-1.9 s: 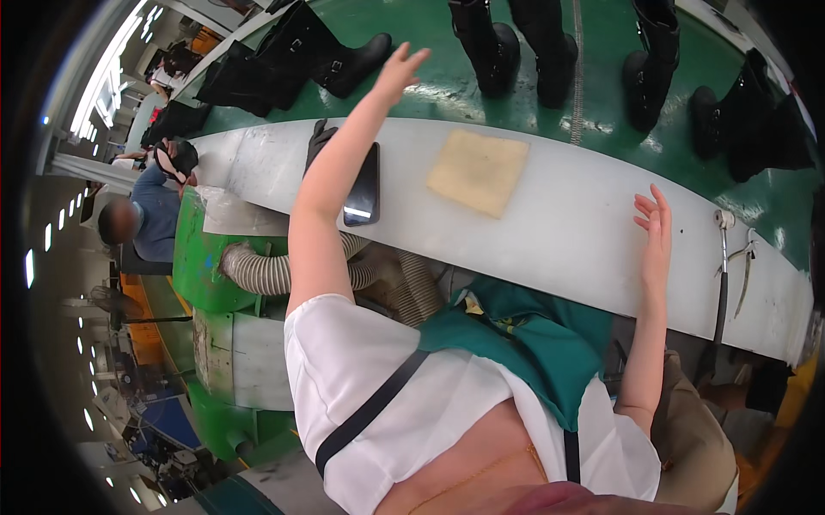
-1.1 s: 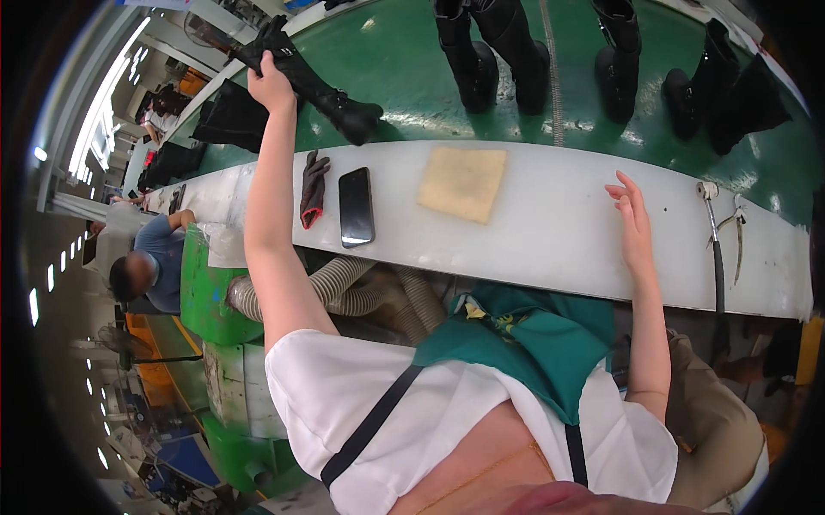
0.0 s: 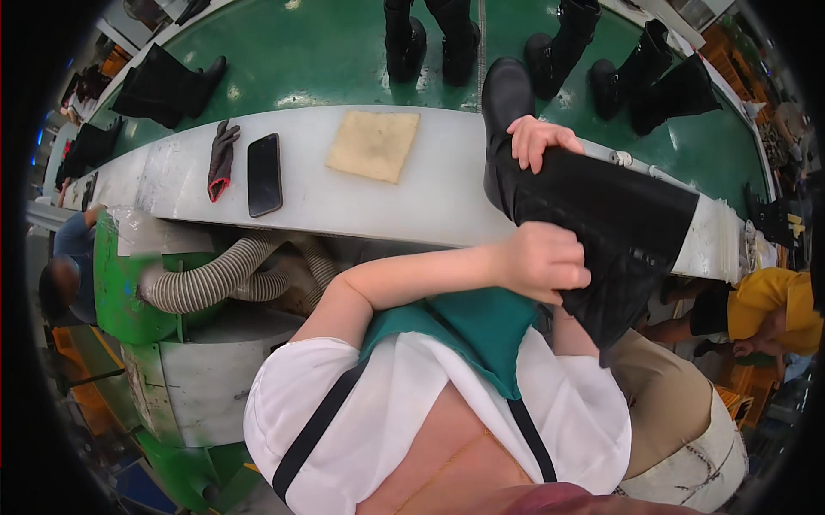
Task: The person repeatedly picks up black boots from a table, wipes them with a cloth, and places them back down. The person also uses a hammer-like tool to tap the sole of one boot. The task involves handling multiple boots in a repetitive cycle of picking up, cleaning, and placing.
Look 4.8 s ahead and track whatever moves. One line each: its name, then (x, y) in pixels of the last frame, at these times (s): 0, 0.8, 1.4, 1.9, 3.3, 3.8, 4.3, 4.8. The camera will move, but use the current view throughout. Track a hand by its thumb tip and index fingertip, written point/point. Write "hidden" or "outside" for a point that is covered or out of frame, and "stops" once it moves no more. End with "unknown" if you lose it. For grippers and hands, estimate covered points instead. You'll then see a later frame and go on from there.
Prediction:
black quilted buckle boot: (580, 206) (573, 221) (577, 230) (580, 221) (437, 115) (295, 67) (399, 25) (392, 21)
left hand: (568, 291)/(576, 278) (511, 209)/(499, 154) (513, 236)/(507, 178) (509, 241)/(505, 186) (436, 168)/(435, 149) (260, 79)/(281, 70) (390, 45)/(367, 27) (408, 188)/(414, 162)
right hand: (564, 137)/(534, 170) (582, 185)/(561, 197) (586, 162)/(558, 190) (585, 166)/(560, 196) (512, 108)/(487, 96) (553, 163)/(531, 154) (510, 171)/(489, 169) (458, 193)/(446, 189)

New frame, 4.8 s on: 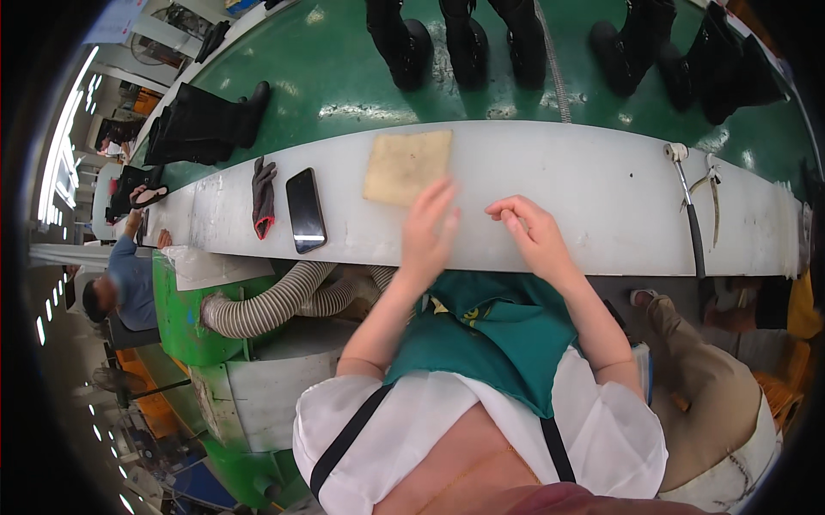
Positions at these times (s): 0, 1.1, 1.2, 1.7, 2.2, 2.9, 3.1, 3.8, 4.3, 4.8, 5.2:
black quilted buckle boot: (210, 122) (210, 122) (210, 122) (210, 122) (210, 122) (243, 87) (245, 103) (565, 153) (597, 225) (577, 251) (559, 259)
left hand: (452, 213)/(456, 185) (488, 229)/(491, 200) (487, 228)/(491, 199) (487, 228)/(491, 201) (306, 146)/(292, 119) (231, 83)/(226, 95) (199, 93)/(210, 94) (582, 234)/(599, 180) (550, 269)/(564, 225) (483, 197)/(482, 155) (494, 204)/(471, 153)
right hand: (506, 216)/(493, 211) (505, 213)/(493, 214) (505, 213)/(493, 213) (505, 214)/(493, 214) (508, 215)/(497, 219) (506, 218)/(496, 223) (507, 214)/(497, 218) (561, 69)/(535, 113) (607, 177)/(602, 194) (626, 184)/(616, 232) (622, 204)/(607, 249)

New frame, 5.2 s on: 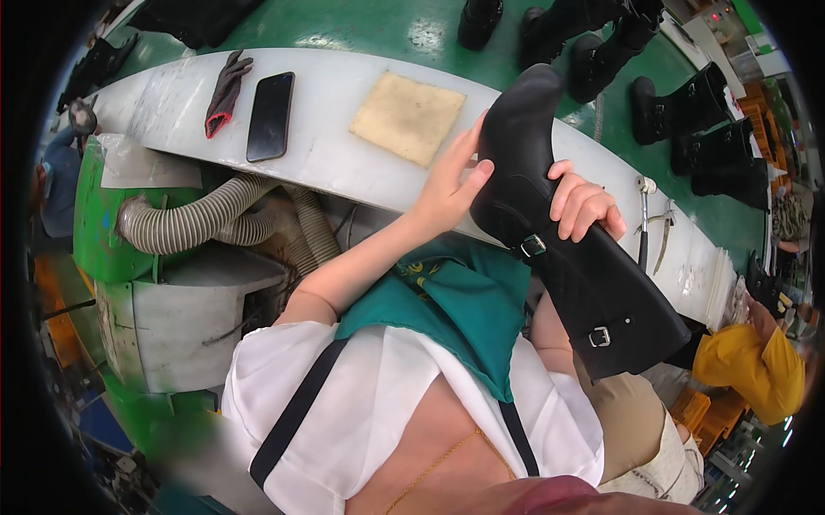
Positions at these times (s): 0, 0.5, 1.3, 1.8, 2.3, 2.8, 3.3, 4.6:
black quilted buckle boot: (567, 232) (608, 210) (542, 81) (428, 137) (415, 158) (424, 158) (436, 156) (522, 16)
left hand: (490, 165)/(483, 111) (508, 147)/(528, 155) (385, 151)/(435, 112) (388, 166)/(389, 140) (384, 190)/(381, 154) (403, 196)/(395, 157) (406, 198)/(398, 156) outside
right hand: (614, 207)/(582, 241) (620, 156)/(606, 173) (563, 104)/(555, 82) (409, 122)/(436, 75) (357, 157)/(371, 103) (384, 152)/(400, 99) (400, 160)/(417, 100) (513, 194)/(515, 161)

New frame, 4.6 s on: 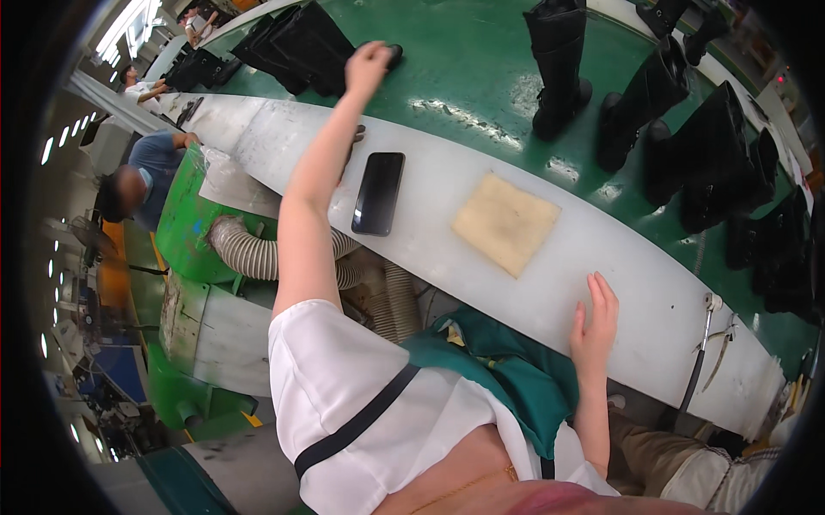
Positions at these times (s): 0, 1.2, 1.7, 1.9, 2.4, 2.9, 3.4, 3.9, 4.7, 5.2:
black quilted buckle boot: (316, 49) (478, 139) (666, 348) (648, 349) (624, 358) (625, 351) (621, 349) stops
left hand: (386, 50)/(383, 43) (437, 68)/(448, 52) (613, 410)/(643, 403) (592, 349)/(618, 339) (616, 206)/(615, 160) (610, 219)/(625, 176) (598, 220)/(622, 177) (589, 235)/(602, 212) (574, 274)/(587, 251) (571, 281)/(582, 253)
right hand: (586, 306)/(593, 277) (598, 244)/(599, 203) (701, 269)/(665, 305) (682, 299)/(652, 323) (655, 325)/(633, 337) (657, 330)/(633, 341) (648, 340)/(627, 342) (649, 339)/(629, 343) (651, 332)/(629, 341) (651, 332)/(630, 341)

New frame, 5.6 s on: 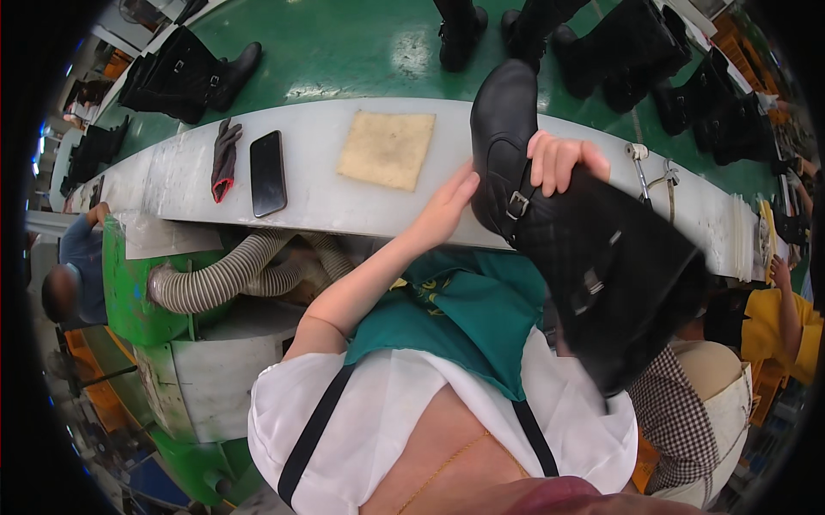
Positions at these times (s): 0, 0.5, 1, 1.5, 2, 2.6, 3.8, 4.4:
black quilted buckle boot: (580, 232) (518, 98) (443, 108) (407, 124) outside (449, 29) stops
black quilted buckle boot: (196, 73) (196, 73) (196, 73) (196, 73) (196, 73) (196, 73) (274, 69) (534, 79)
left hand: (471, 173)/(482, 155) (464, 134)/(518, 148) (402, 228)/(411, 162) (384, 150)/(401, 142) (367, 24)/(363, 26) (304, 20)/(283, 11) (197, 21)/(228, 5) (537, 79)/(538, 53)
right hand: (589, 146)/(563, 190) (539, 43)/(500, 47) (507, 97)/(482, 87) (535, 144)/(537, 108) (568, 174)/(564, 153) (567, 180)/(562, 162) (562, 173)/(551, 162) (558, 69)/(527, 49)

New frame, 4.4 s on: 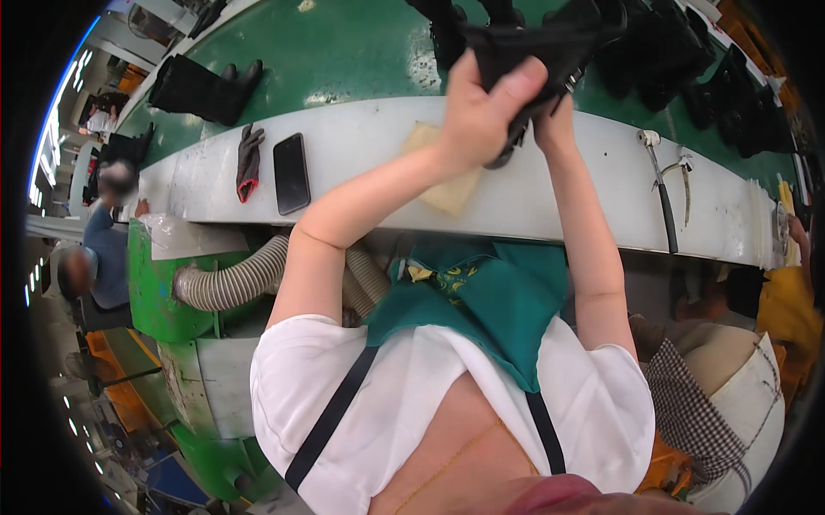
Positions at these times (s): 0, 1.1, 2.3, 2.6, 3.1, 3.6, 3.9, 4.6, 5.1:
black quilted buckle boot: (535, 71) (600, 190) (579, 180) (582, 175) (541, 94) (524, 94) (426, 94) (352, 58) outside
left hand: (534, 69)/(534, 45) (413, 152)/(405, 115) (491, 136)/(479, 104) (495, 145)/(490, 118) (484, 124)/(534, 140) (466, 136)/(500, 134) (444, 152)/(435, 126) (338, 73)/(361, 71) (419, 25)/(408, 22)
right hand: (560, 62)/(531, 45) (620, 101)/(599, 157) (612, 135)/(594, 178) (624, 128)/(617, 164) (601, 53)/(546, 46) (560, 56)/(523, 54) (457, 90)/(464, 71) (563, 165)/(561, 139) (567, 164)/(557, 149)

